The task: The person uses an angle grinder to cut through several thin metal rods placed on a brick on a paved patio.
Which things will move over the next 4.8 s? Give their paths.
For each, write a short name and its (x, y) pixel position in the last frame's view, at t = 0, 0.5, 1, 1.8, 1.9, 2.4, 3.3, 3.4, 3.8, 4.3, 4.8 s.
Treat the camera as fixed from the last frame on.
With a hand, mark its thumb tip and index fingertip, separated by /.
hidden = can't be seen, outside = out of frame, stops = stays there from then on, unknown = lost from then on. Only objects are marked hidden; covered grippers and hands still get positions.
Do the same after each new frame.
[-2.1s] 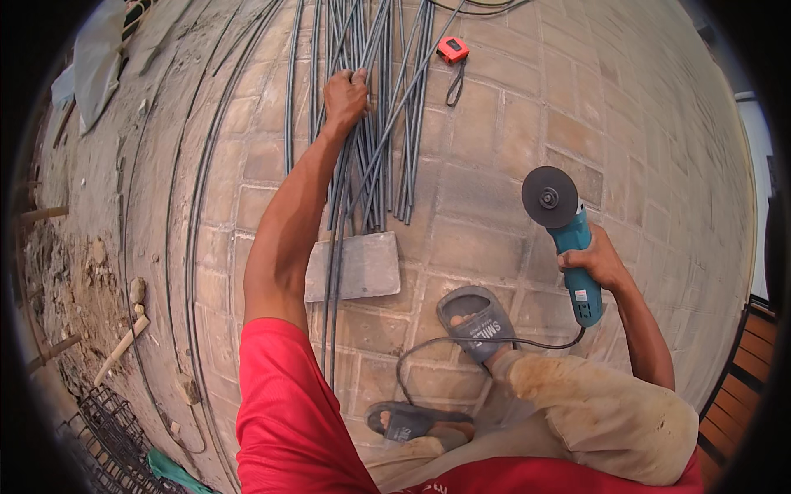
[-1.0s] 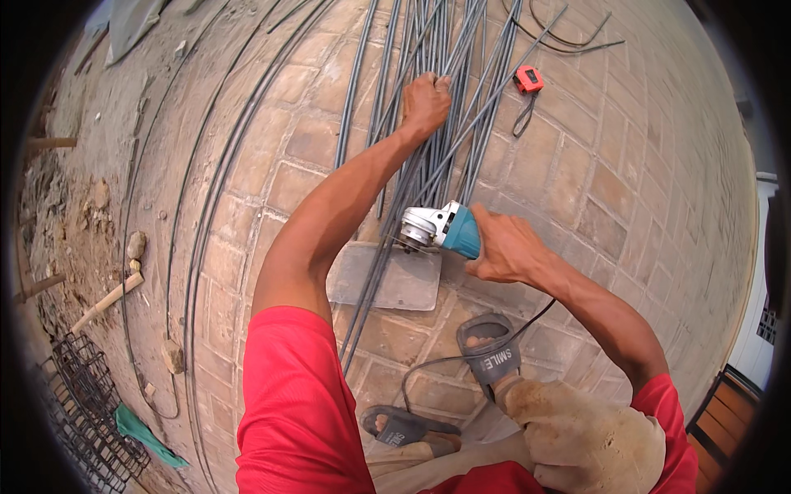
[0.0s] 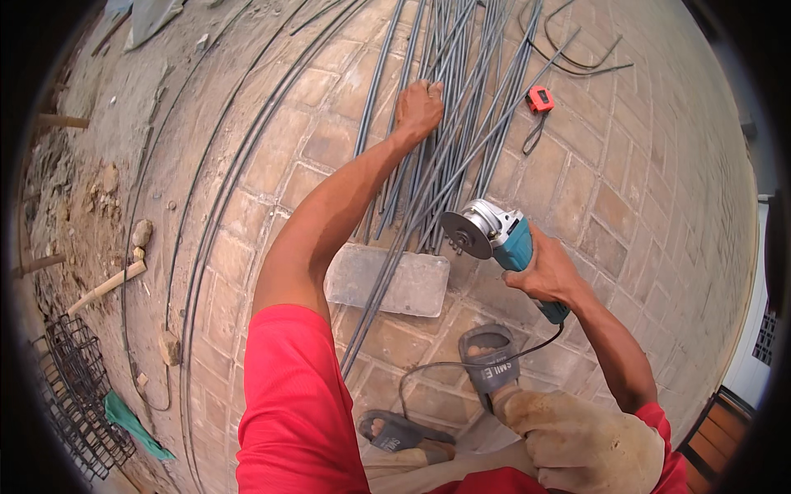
teal angle grinder: (510, 248) (536, 260) (536, 248) (492, 232) (493, 232) (479, 229) (478, 228) (477, 228) (480, 228) stops
short thin steel rod: (439, 77) (353, 114) (366, 118) stops
left hand: (440, 85)/(433, 97) (354, 101)/(341, 111) (368, 341)/(342, 326) (372, 323)/(358, 329) stops
right hand: (511, 277)/(517, 231) (533, 282)/(538, 246) (527, 271)/(519, 235) (483, 250)/(488, 228) (482, 250)/(487, 226) (469, 250)/(469, 207) (469, 249)/(469, 203) (468, 249)/(469, 204) (466, 248)/(467, 201) (468, 243)/(468, 200) (470, 242)/(469, 206)

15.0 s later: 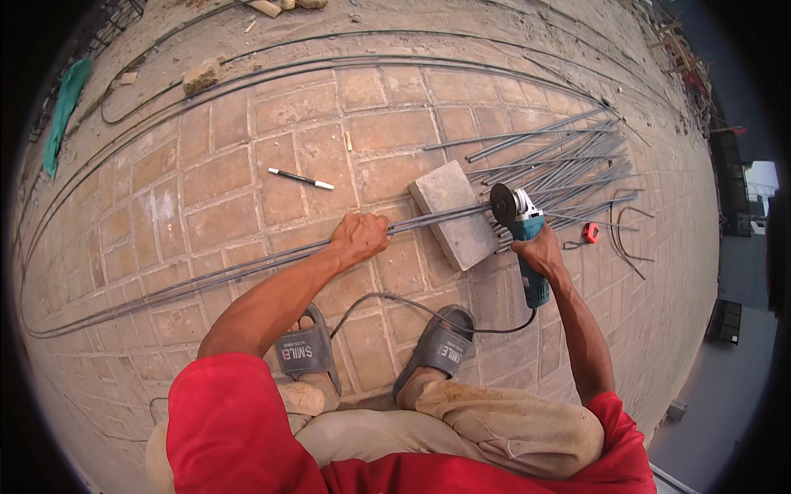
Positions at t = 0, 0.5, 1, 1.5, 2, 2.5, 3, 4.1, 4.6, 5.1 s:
teal angle grinder: (528, 238) (528, 238) (528, 235) (528, 234) (527, 246) (548, 287) (545, 342) (550, 364) (550, 360) (552, 349)
pair of long steel rods: (257, 75) (257, 75) (257, 75) (257, 75) (257, 75) (257, 75) (257, 75) (257, 75) (394, 61) (404, 73)
left hand: (385, 237)/(375, 233) (386, 235)/(375, 232) (383, 233)/(374, 230) (383, 235)/(375, 232) (383, 237)/(374, 233) (381, 234)/(369, 229) (377, 222)/(362, 209) (324, 72)/(316, 65) (325, 70)/(319, 65) (327, 87)/(322, 81)
right hand: (517, 244)/(527, 228) (517, 244)/(525, 230) (518, 241)/(525, 228) (518, 239)/(527, 228) (517, 251)/(525, 240) (546, 280)/(539, 281) (549, 334)/(542, 333) (554, 357)/(547, 358) (555, 351)/(548, 352) (557, 341)/(551, 341)

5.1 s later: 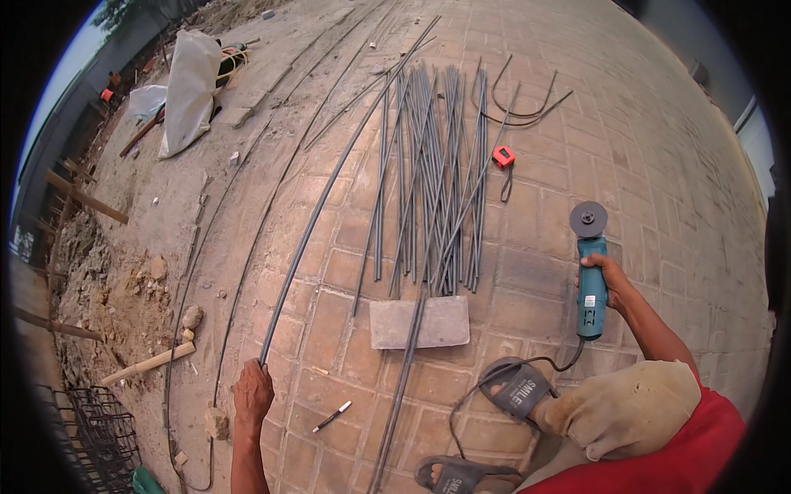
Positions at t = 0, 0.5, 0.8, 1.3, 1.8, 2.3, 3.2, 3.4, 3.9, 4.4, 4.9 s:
teal angle grinder: (591, 269) (611, 285) (615, 291) (607, 290) (607, 286) (613, 293) (609, 288) (604, 286) (609, 285) (606, 286) (616, 286)
pair of long steel rods: (277, 311) (358, 327) (371, 334) (375, 328) (376, 325) (374, 331) (369, 340) (368, 341) (375, 334) (370, 333) (394, 314)
left hand: (268, 369)/(261, 369) (338, 384)/(328, 384) (347, 388)/(337, 388) (342, 377)/(336, 385) (345, 374)/(338, 379) (345, 381)/(337, 385) (338, 393)/(331, 397) (337, 391)/(332, 396) (339, 385)/(335, 391) (347, 371)/(343, 383) (363, 286)/(352, 290)
right hand: (585, 262)/(584, 264) (607, 277)/(604, 279) (612, 283)/(609, 285) (603, 282)/(600, 283) (604, 278)/(600, 280) (609, 284)/(605, 286) (604, 281)/(601, 283) (600, 278)/(597, 278) (605, 277)/(601, 279) (603, 276)/(600, 281) (610, 277)/(606, 281)

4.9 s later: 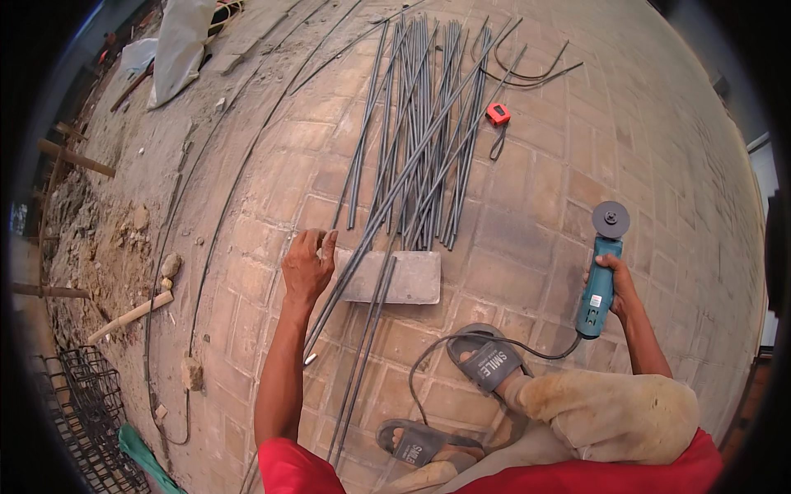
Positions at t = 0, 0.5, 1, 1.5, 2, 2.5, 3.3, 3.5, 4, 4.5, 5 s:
teal angle grinder: (602, 268) (604, 276) (606, 283) (618, 297) (621, 301) (612, 295) (533, 250) (489, 244) (438, 231) (432, 229) (448, 235)
pair of long steel rods: (342, 282) (342, 282) (342, 282) (342, 282) (428, 150) (390, 232) (380, 213) (377, 213) (369, 211) (363, 213) (362, 211)
short thin steel rod: (360, 144) (364, 103) (408, 96) (444, 96) (452, 93) (416, 135) (418, 142) (421, 143) stops
left hand: (330, 235)/(319, 239) (335, 200)/(328, 199) (380, 153)/(380, 170) (408, 143)/(402, 152) (409, 140)/(402, 152) (413, 140)/(410, 147) (419, 146)/(417, 158) (420, 146)/(418, 161) stops
right hand: (596, 258)/(592, 261) (602, 268)/(597, 273) (605, 275)/(599, 278) (617, 289)/(609, 294) (617, 291)/(611, 295) (608, 287)/(602, 294) (528, 264)/(532, 246) (495, 263)/(504, 239) (449, 252)/(460, 227) (445, 249)/(456, 223) (460, 255)/(471, 230)

